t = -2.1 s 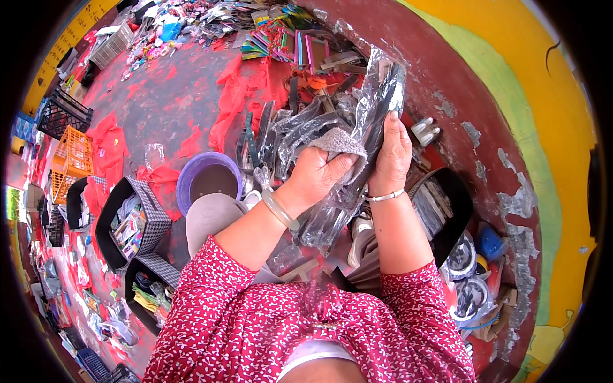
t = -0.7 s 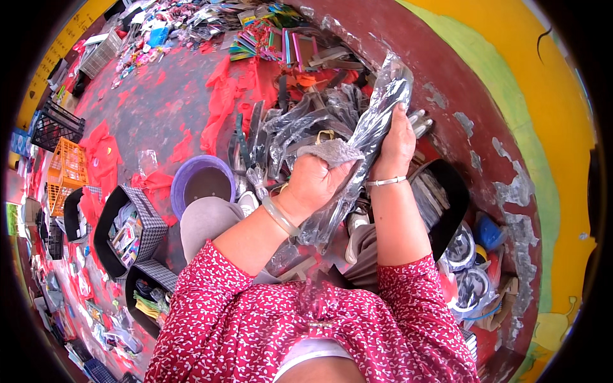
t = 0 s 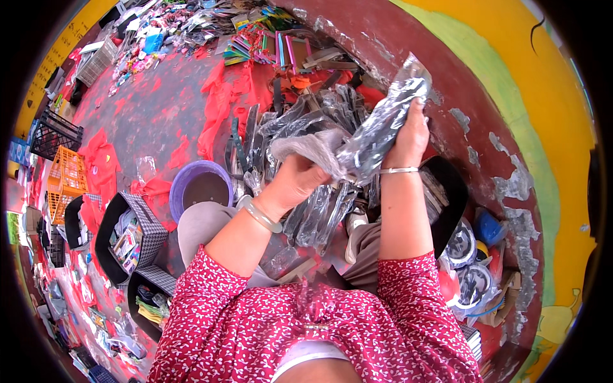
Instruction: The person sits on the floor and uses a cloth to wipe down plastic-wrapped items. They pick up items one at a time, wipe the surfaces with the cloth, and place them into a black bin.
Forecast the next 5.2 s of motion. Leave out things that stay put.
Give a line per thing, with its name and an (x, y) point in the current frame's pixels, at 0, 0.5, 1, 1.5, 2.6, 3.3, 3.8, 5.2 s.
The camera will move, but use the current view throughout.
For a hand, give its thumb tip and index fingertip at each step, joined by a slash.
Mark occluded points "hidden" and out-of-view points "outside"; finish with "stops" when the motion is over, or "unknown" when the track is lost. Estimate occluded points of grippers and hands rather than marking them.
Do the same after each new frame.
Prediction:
gray cloth: (311, 147) (315, 151) (319, 155) (311, 146) (272, 126) (268, 125) (267, 129) (330, 156)
long black item in clear plastic wrap: (381, 126) (354, 130) (363, 140) (347, 118) (337, 116) (344, 113) (326, 117) (406, 221)
left hand: (333, 171)/(341, 141) (339, 157)/(341, 153) (341, 162)/(345, 159) (333, 155)/(333, 135) (297, 130)/(296, 119) (254, 106)/(275, 97) (285, 123)/(291, 121) (324, 138)/(326, 142)
right hand: (420, 101)/(403, 95) (386, 103)/(373, 105) (399, 102)/(384, 101) (400, 107)/(392, 103) (379, 105)/(375, 102) (396, 103)/(392, 97) (366, 110)/(362, 108) (414, 218)/(414, 213)

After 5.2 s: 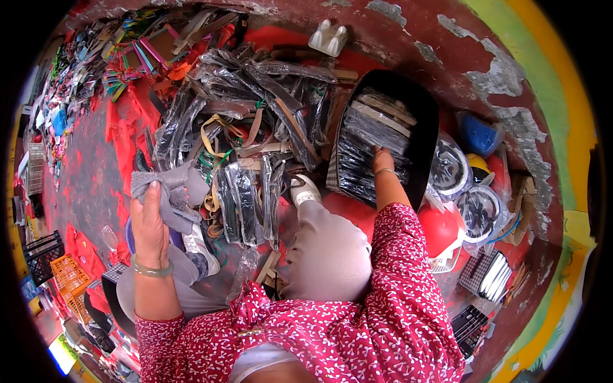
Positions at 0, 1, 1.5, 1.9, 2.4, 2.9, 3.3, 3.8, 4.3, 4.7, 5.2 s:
gray cloth: (174, 191) (87, 277) (163, 244) (162, 240) (147, 246) (142, 257) (134, 261) (132, 262) (129, 270) stops
left hand: (151, 183)/(164, 176) (87, 282)/(82, 264) (158, 249)/(155, 248) (177, 245)/(159, 236) (139, 253)/(143, 243) (136, 262)/(136, 257) (127, 266)/(127, 261) (128, 262)/(126, 261) (115, 273)/(123, 267) (116, 264)/(123, 264) (115, 266)/(121, 268)
right hand: (376, 155)/(375, 147) (184, 273)/(164, 262) (212, 236)/(204, 229) (218, 228)/(212, 219) (209, 229)/(201, 221) (204, 218)/(200, 210) (209, 213)/(204, 205) (203, 215)/(198, 207) (198, 221)/(193, 213) stops

